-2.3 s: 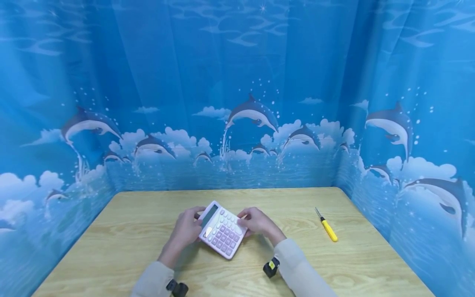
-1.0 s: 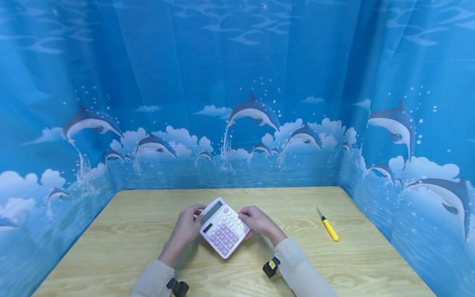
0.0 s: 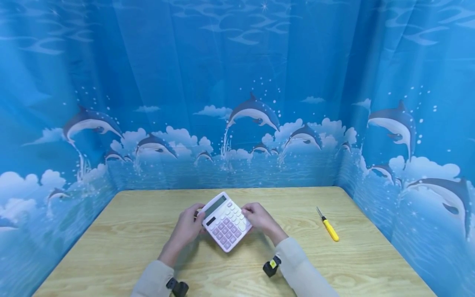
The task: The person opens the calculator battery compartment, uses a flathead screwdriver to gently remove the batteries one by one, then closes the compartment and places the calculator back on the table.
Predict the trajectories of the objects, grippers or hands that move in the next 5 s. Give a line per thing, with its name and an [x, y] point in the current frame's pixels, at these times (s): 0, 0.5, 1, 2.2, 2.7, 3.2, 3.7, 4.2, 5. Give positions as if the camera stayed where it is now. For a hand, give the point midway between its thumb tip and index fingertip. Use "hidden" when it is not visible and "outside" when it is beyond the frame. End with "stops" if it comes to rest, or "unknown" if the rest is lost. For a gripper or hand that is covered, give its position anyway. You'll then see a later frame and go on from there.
pink and white calculator: [226, 222] [227, 222] [222, 218] [218, 215] [217, 214] [218, 217] [216, 218] [217, 219] [222, 209]
left hand: [204, 211] [206, 210] [201, 207] [197, 207] [201, 209] [203, 211] [200, 210] [201, 208] [198, 201]
right hand: [240, 213] [240, 215] [237, 213] [221, 224] [220, 228] [225, 230] [223, 220] [227, 217] [230, 206]

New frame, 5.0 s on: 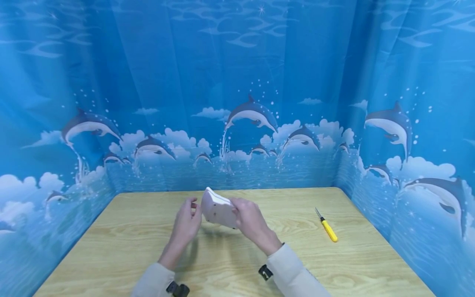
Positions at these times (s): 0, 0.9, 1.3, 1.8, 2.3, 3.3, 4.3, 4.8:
pink and white calculator: [220, 210] [220, 204] [219, 204] [219, 205] [220, 210] [225, 221] stops
white battery cover: hidden hidden [212, 200] [215, 200] [219, 201] [224, 208] stops
left hand: [197, 202] [208, 210] [205, 207] [203, 203] [204, 203] [211, 213] stops
right hand: [228, 207] [230, 201] [231, 201] [232, 199] [234, 201] [237, 208] [239, 209] [240, 210]

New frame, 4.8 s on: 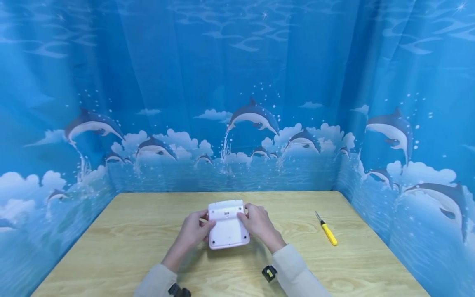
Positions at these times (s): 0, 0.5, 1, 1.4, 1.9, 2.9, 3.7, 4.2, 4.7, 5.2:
pink and white calculator: [228, 225] [230, 226] [231, 228] [232, 230] [231, 232] [230, 236] stops
white battery cover: [226, 212] [228, 212] [229, 214] [230, 217] [230, 219] [228, 222] stops
left hand: [213, 217] [213, 219] [215, 221] [216, 224] [215, 226] [214, 229] stops
right hand: [241, 211] [242, 211] [242, 213] [243, 216] [243, 218] [241, 225] stops

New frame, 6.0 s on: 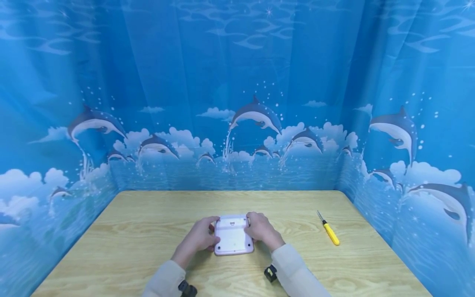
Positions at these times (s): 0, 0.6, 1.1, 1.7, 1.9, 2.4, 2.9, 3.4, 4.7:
right hand: [246, 223] [243, 221] [229, 222] stops

